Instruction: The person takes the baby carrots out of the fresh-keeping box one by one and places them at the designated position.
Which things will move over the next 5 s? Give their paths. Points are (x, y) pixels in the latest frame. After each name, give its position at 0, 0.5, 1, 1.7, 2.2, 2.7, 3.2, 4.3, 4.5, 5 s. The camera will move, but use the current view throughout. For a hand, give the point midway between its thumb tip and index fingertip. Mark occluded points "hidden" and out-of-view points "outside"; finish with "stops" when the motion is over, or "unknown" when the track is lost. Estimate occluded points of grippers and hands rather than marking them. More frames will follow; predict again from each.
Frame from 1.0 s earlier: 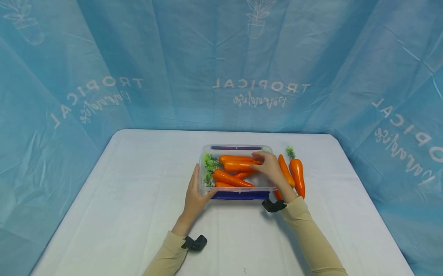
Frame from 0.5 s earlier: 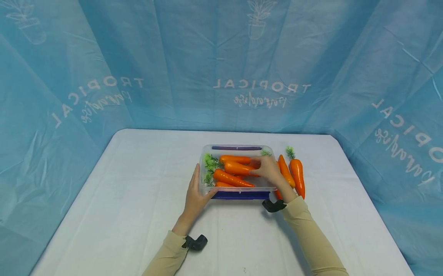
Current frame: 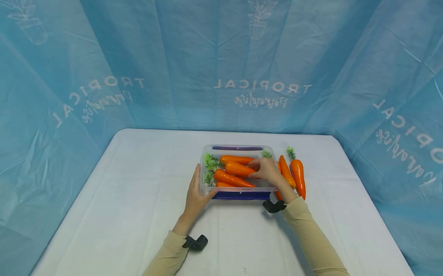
orange toy carrot with green top: (240, 169) (240, 167) (240, 162) (244, 162) (257, 156) (272, 155) (283, 157) (304, 161) (308, 165) (307, 168)
right hand: (243, 170) (243, 166) (243, 163) (249, 164) (262, 159) (276, 159) (286, 161) (305, 168) (307, 171) (303, 173)

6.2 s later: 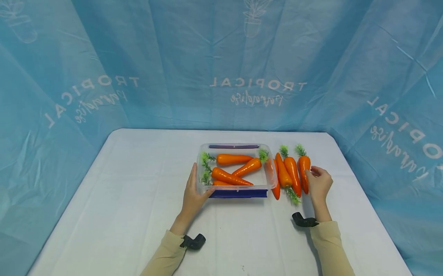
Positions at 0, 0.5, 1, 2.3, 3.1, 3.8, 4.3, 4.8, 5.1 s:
right hand: (303, 167) (291, 159) (271, 153) (237, 168) (233, 179) (234, 180) (235, 176) (235, 173) (235, 171)

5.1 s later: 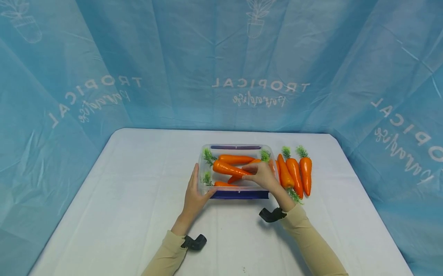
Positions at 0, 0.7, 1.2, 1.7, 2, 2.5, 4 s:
orange toy carrot with green top: (230, 170) (237, 160) (249, 150) (258, 148) (263, 147) (272, 147) (305, 154)
right hand: (237, 172) (245, 165) (256, 160) (264, 157) (268, 157) (277, 156) (308, 165)

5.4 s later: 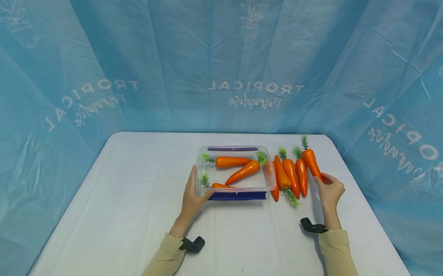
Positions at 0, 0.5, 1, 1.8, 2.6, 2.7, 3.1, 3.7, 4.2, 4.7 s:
right hand: (313, 173) (313, 175) (311, 179) (311, 177) (295, 162) (293, 161) (283, 157) (268, 153) (255, 151) (249, 153)

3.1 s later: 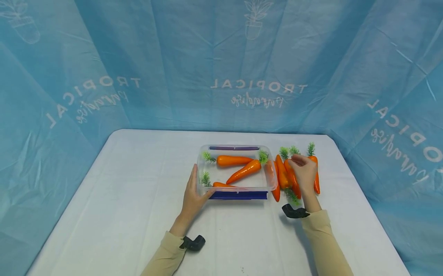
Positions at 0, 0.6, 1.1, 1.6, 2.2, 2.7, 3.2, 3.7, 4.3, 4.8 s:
right hand: (285, 157) (270, 153) (256, 151) (251, 152) (248, 156) (244, 161) (241, 166) (237, 170) (236, 168) (238, 162)

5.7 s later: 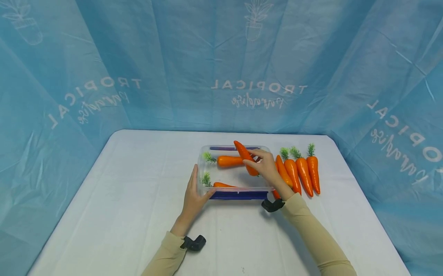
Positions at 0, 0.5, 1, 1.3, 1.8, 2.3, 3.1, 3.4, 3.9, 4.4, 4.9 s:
orange toy carrot with green top: (247, 159) (254, 150) (270, 136) (277, 140) (284, 154) (282, 163) (279, 167) stops
right hand: (239, 155) (247, 145) (264, 133) (270, 134) (277, 148) (276, 157) (273, 159) (274, 156) (258, 154) (234, 158) (216, 168)

